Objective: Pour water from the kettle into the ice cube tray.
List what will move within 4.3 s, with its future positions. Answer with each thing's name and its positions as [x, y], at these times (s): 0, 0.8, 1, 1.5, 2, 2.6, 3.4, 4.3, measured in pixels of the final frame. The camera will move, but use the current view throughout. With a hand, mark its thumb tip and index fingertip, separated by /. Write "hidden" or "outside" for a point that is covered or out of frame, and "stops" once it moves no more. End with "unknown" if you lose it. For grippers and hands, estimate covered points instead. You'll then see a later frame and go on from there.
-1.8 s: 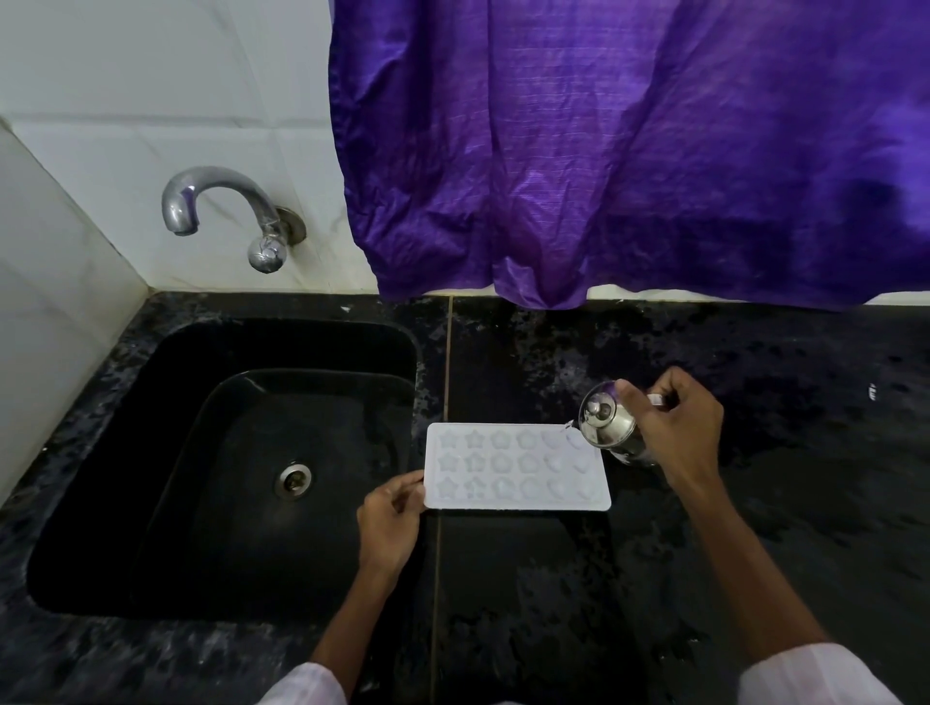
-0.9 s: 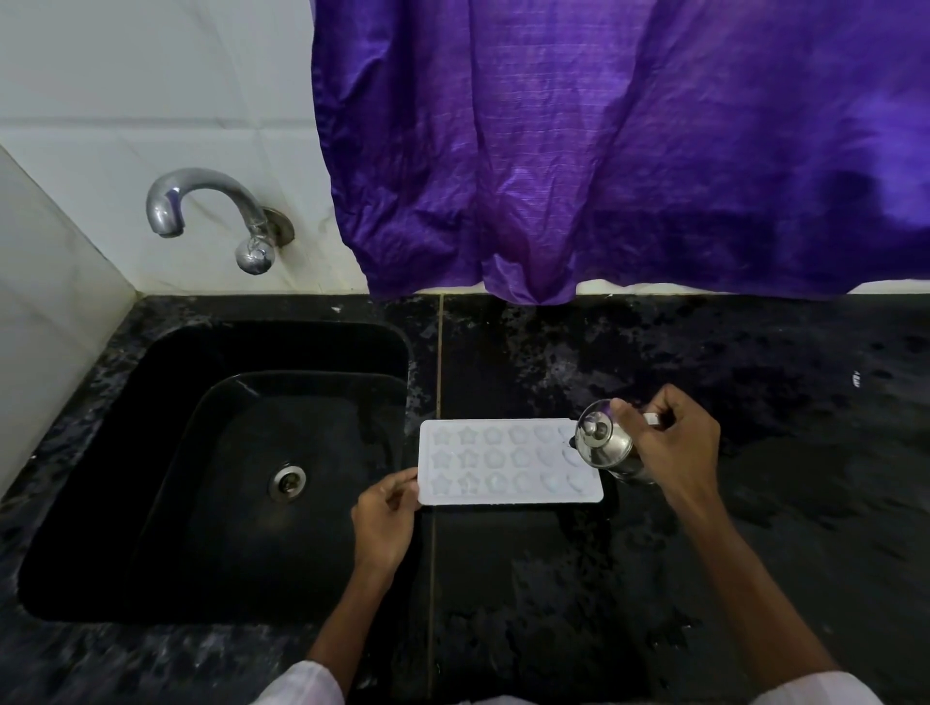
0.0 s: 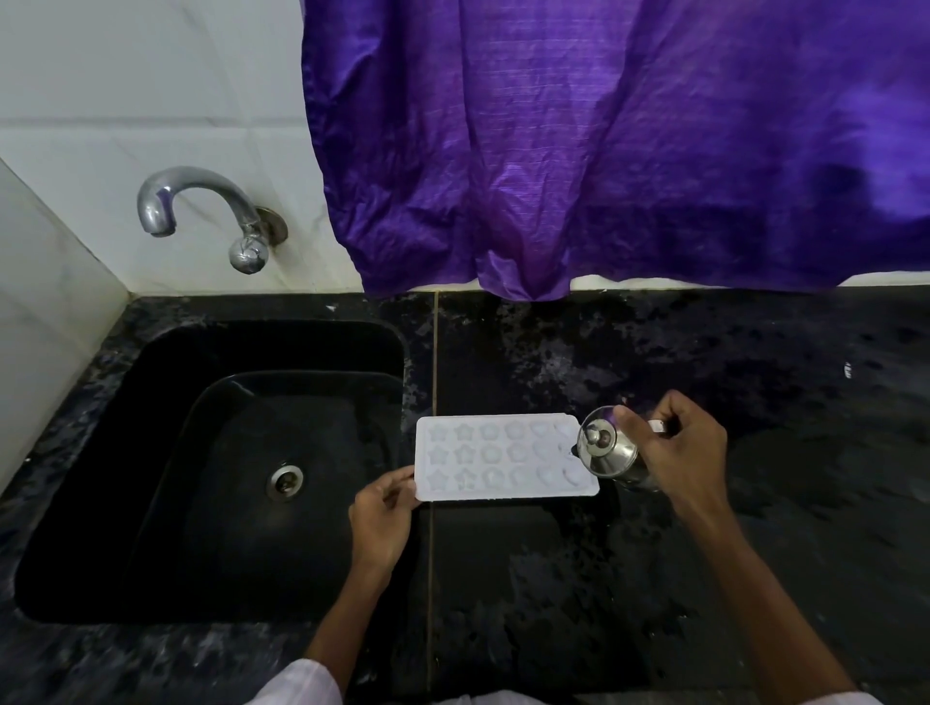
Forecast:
small steel kettle: [615, 445] [638, 457] [643, 455] [637, 439] [631, 416] [638, 425] [583, 363] [482, 337]
left hand: [411, 484]/[420, 468] [411, 485]/[418, 470] [411, 485]/[416, 471] [411, 485]/[417, 470] [412, 485]/[418, 471] [411, 484]/[419, 468] [411, 481]/[417, 467] [398, 470]/[406, 457]
right hand: [620, 406]/[657, 435] [647, 422]/[684, 451] [654, 419]/[689, 449] [648, 401]/[680, 430] [642, 378]/[674, 407] [648, 386]/[683, 414] [608, 329]/[638, 346] [506, 315]/[513, 316]

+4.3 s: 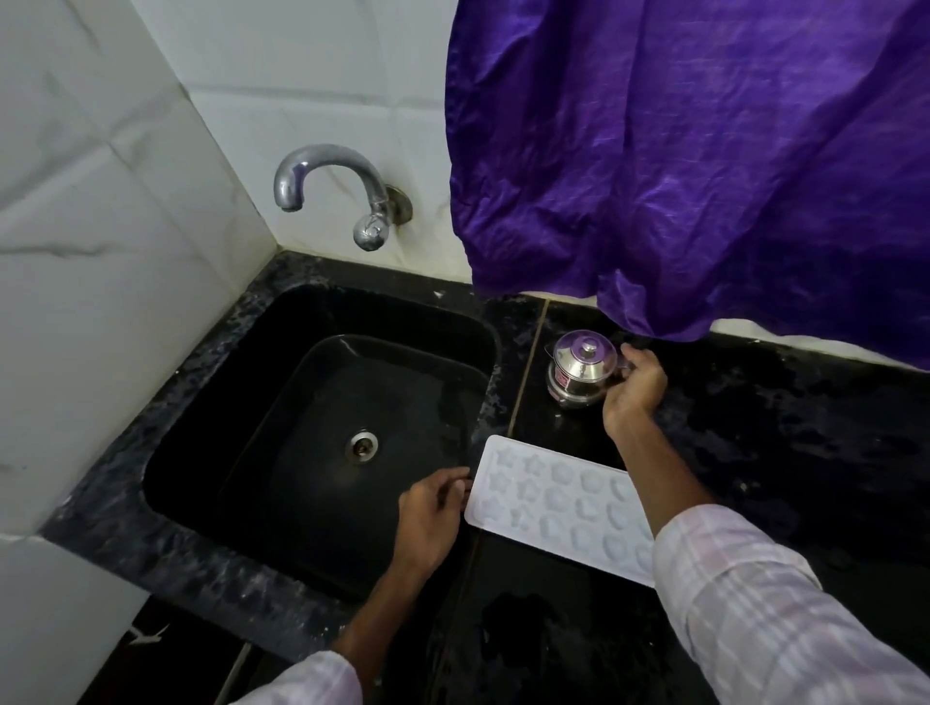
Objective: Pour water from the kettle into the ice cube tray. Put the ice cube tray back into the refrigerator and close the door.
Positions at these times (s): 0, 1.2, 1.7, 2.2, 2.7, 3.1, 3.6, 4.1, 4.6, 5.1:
white ice cube tray: [567, 509] [574, 521] [605, 584] outside outside outside hidden hidden hidden hidden
left hand: [455, 484]/[466, 471] [474, 495]/[477, 481] [501, 526]/[505, 510] [573, 641]/[583, 619] outside outside unknown
right hand: [616, 349]/[624, 353] [678, 563]/[672, 557] [722, 665]/[717, 647] outside outside unknown

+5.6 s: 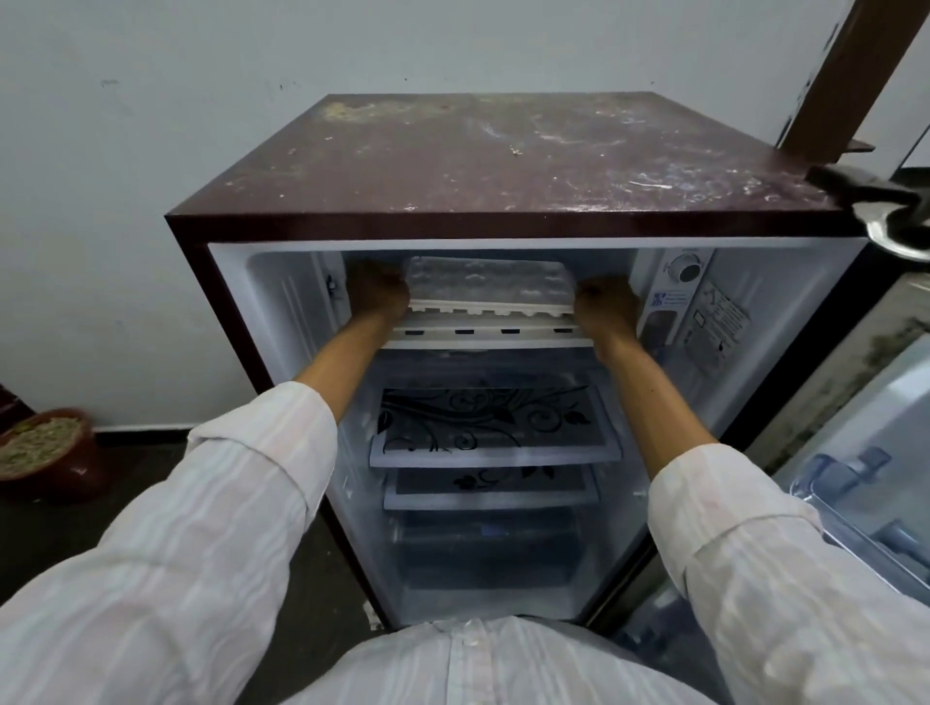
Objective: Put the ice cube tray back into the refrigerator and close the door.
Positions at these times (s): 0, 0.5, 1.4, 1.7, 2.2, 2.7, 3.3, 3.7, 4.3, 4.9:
maroon refrigerator door: [857, 509] [857, 509] [857, 509] [857, 509] [857, 509] [857, 509] outside outside outside [674, 613]
left hand: [396, 277]/[404, 283] [402, 266]/[402, 273] [477, 423]/[468, 386] [543, 559]/[533, 486] outside unknown
right hand: [591, 291]/[577, 306] [582, 284]/[572, 294] [541, 422]/[564, 366] [569, 576]/[599, 495] outside unknown

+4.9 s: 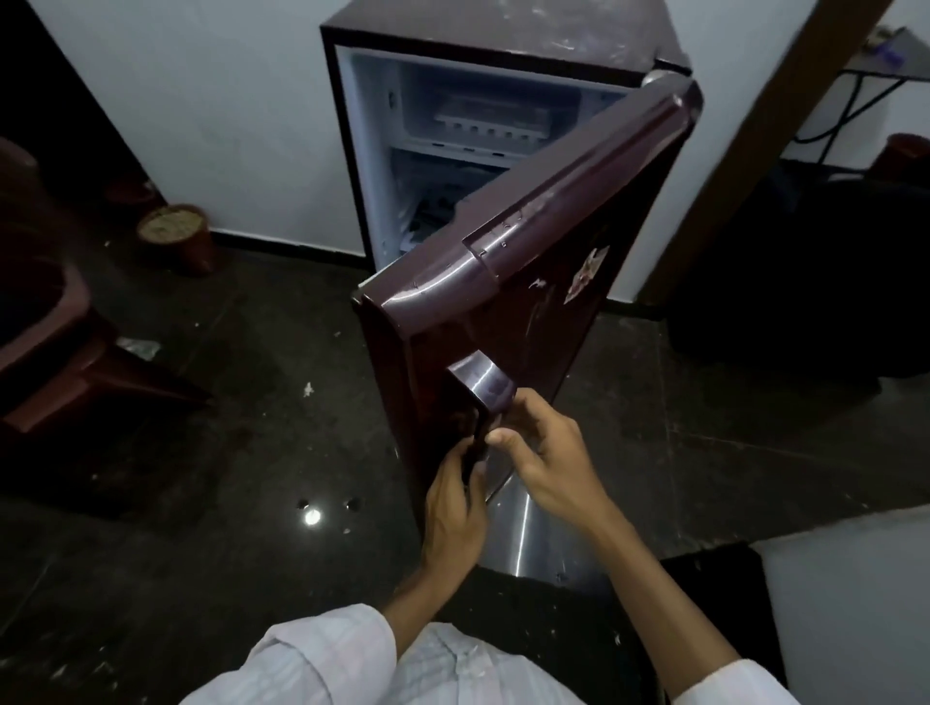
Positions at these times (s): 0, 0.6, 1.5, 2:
maroon refrigerator door: [530, 298] [494, 257] [507, 210] [511, 213]
left hand: [481, 462]/[480, 434] [360, 343]/[371, 334] [339, 241]/[350, 233] [343, 224]/[357, 222]
right hand: [491, 430]/[488, 406] [355, 308]/[359, 290] [327, 199]/[341, 189] [335, 184]/[347, 177]

